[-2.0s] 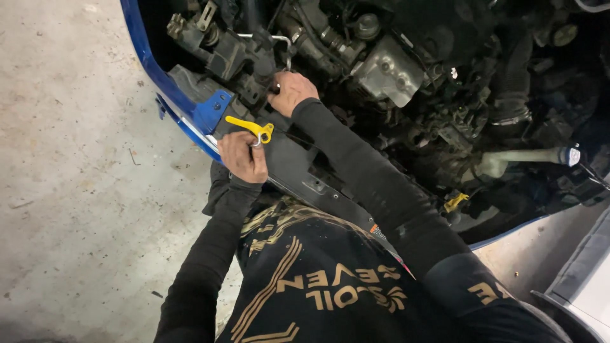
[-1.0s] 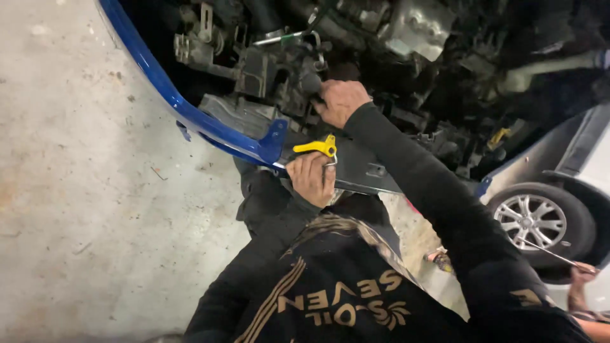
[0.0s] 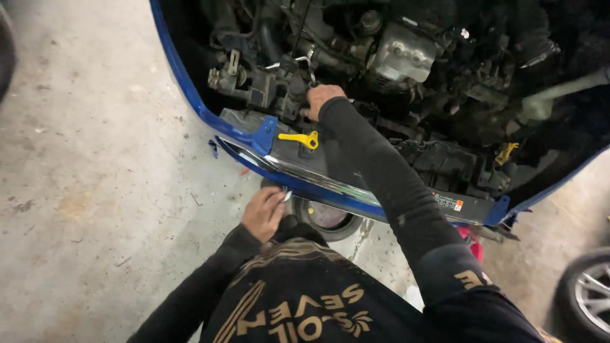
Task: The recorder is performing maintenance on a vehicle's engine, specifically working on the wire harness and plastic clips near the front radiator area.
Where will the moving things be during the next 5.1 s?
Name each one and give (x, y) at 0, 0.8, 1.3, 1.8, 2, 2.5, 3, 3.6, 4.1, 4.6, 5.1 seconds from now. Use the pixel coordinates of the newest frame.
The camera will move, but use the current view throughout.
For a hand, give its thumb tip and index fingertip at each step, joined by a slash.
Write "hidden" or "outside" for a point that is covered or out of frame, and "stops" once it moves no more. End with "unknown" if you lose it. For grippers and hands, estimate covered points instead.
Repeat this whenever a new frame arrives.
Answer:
small silver L-shaped hex key: (287, 196) (295, 230) (314, 150) (341, 125) (339, 126) (335, 126) (331, 128) (327, 127) (323, 127) (334, 132) (322, 133)
left hand: (282, 204)/(283, 196) (285, 232)/(288, 224) (281, 149)/(284, 138) (311, 128)/(314, 121) (311, 120)/(309, 120) (313, 118)/(310, 118) (311, 124)/(309, 122) (307, 128)/(307, 124) (302, 137)/(305, 128) (306, 132)/(307, 129) (302, 138)/(304, 134)
right hand: (305, 111)/(315, 103) (304, 233)/(304, 223) (309, 155)/(308, 147) (343, 128)/(340, 121) (339, 129)/(336, 122) (336, 129)/(335, 123) (334, 132)/(330, 126) (332, 137)/(328, 130) (326, 131)/(329, 132) (336, 137)/(329, 122) (329, 142)/(323, 129)

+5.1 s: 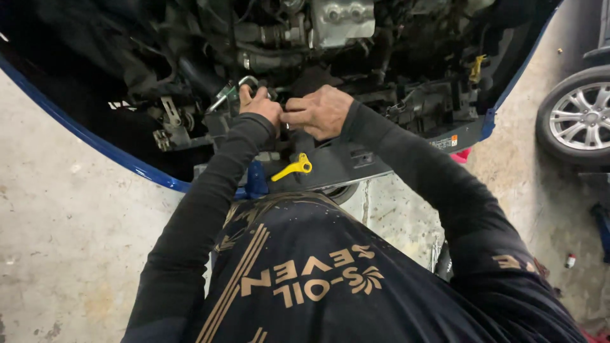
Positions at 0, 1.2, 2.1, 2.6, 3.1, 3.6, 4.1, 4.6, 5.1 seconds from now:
small silver L-shaped hex key: (285, 124) (279, 111) (284, 118) (286, 113) (289, 107) (291, 120) hidden hidden hidden
left hand: (273, 129)/(273, 123) (236, 148)/(235, 133) (281, 126)/(284, 119) (286, 125)/(283, 119) (287, 125)/(286, 116) (286, 121)/(285, 117) (281, 121)/(282, 116) (277, 117)/(279, 114) (289, 107)/(285, 109)
right hand: (295, 129)/(283, 119) (287, 117)/(281, 108) (281, 128)/(296, 116) (299, 122)/(289, 112) (289, 114)/(295, 110) (285, 132)/(284, 120) (287, 118)/(298, 113) stops

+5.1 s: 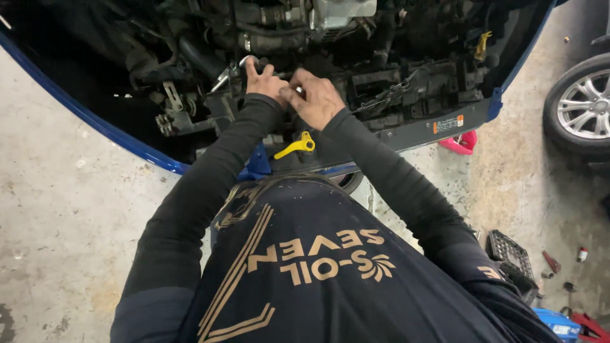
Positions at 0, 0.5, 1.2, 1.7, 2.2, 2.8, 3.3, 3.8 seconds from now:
left hand: (285, 90)/(282, 93) (278, 106)/(280, 95) (282, 106)/(286, 99) (285, 106)/(291, 98) (281, 99)/(290, 95) (292, 105)/(288, 98) (289, 106)/(290, 101) (273, 107)/(281, 85)
right hand: (283, 93)/(293, 90) (284, 91)/(289, 85) (297, 79)/(294, 87) (302, 94)/(297, 85) (292, 93)/(299, 103) (289, 96)/(300, 90) (304, 99)/(287, 91) (278, 90)/(289, 88)

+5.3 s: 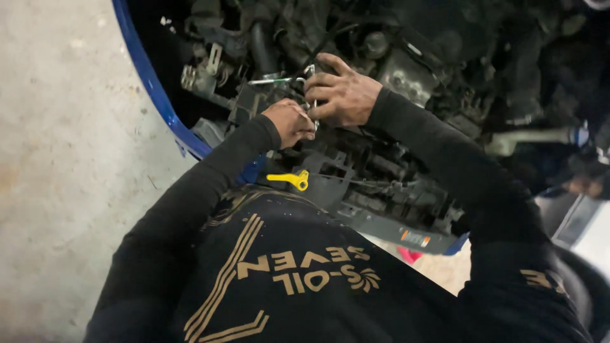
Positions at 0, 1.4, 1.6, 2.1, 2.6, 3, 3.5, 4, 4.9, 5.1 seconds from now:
small silver L-shaped hex key: (314, 124) (305, 120) (308, 119) (306, 122) (306, 125) (304, 126) (294, 131) (300, 128) stops
small silver combination wrench: (314, 93) (313, 100) (319, 100) (324, 126) (313, 134) (312, 138) (304, 140) (307, 132) (302, 129) (316, 126)
left hand: (310, 138)/(309, 133) (305, 137)/(301, 133) (308, 135)/(299, 131) (299, 131)/(300, 126) (298, 128)/(304, 125) (294, 128)/(299, 125) (291, 132)/(301, 129) (297, 132)/(303, 126) (294, 130)/(298, 124) (293, 128)/(295, 123)
right hand: (330, 115)/(311, 114) (334, 107)/(316, 102) (323, 112)/(319, 94) (316, 134)/(322, 122) (308, 137)/(317, 132) (304, 139)/(308, 134) (296, 141)/(301, 138) (307, 137)/(310, 130) (310, 135)/(307, 125) (314, 132)/(311, 123)

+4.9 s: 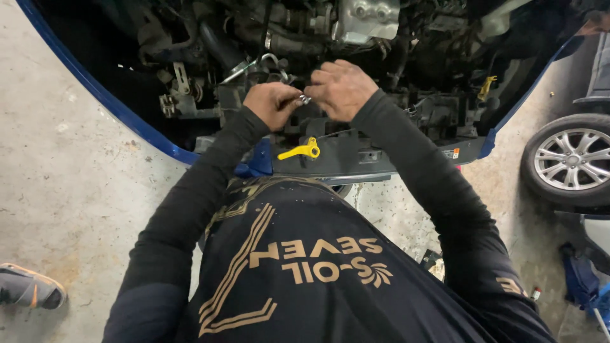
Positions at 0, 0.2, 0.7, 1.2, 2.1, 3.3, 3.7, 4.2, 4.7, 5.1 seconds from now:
small silver combination wrench: (309, 99) (321, 90) (316, 95) (308, 92) (313, 110) (309, 101) (320, 89) (310, 95) (312, 100) (314, 104)
right hand: (319, 102)/(312, 93) (321, 97)/(315, 90) (316, 98)/(308, 94) (320, 93)/(304, 89) (305, 117)/(312, 107) (325, 101)/(307, 92) (319, 99)/(310, 82) (313, 100)/(305, 89) (323, 108)/(301, 97) (323, 108)/(308, 96)

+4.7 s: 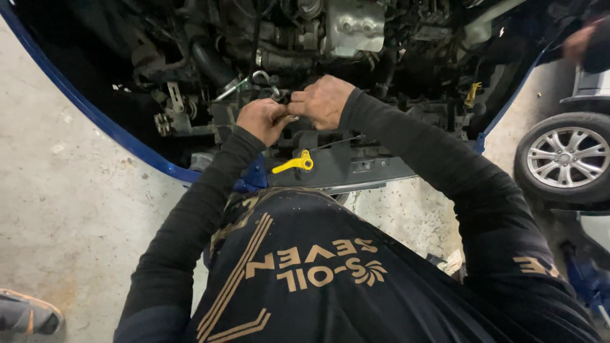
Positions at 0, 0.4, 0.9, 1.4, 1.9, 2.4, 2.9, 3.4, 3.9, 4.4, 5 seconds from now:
small silver L-shaped hex key: (291, 117) hidden hidden hidden hidden (303, 121) (307, 122) (302, 125) (299, 129) hidden hidden
small silver combination wrench: (300, 111) (302, 115) (311, 114) (310, 133) (316, 124) (325, 115) (344, 100) (343, 96) (347, 103) (344, 103) hidden
left hand: (293, 119)/(286, 114) (292, 122)/(288, 113) (296, 122)/(291, 115) (289, 123)/(284, 124) (302, 134)/(305, 120) (292, 130)/(296, 124) (298, 130)/(304, 125) (297, 136)/(300, 132) (293, 136)/(299, 131) (295, 136)/(297, 135) (281, 145)/(286, 135)
right hand: (312, 119)/(290, 109) (311, 118)/(296, 108) (319, 120)/(305, 111) (312, 142)/(316, 135) (317, 131)/(321, 128) (322, 121)/(322, 106) (335, 127)/(326, 118) (336, 131)/(329, 125) (335, 133)/(325, 124) (327, 140)/(326, 130) (308, 150)/(314, 133)

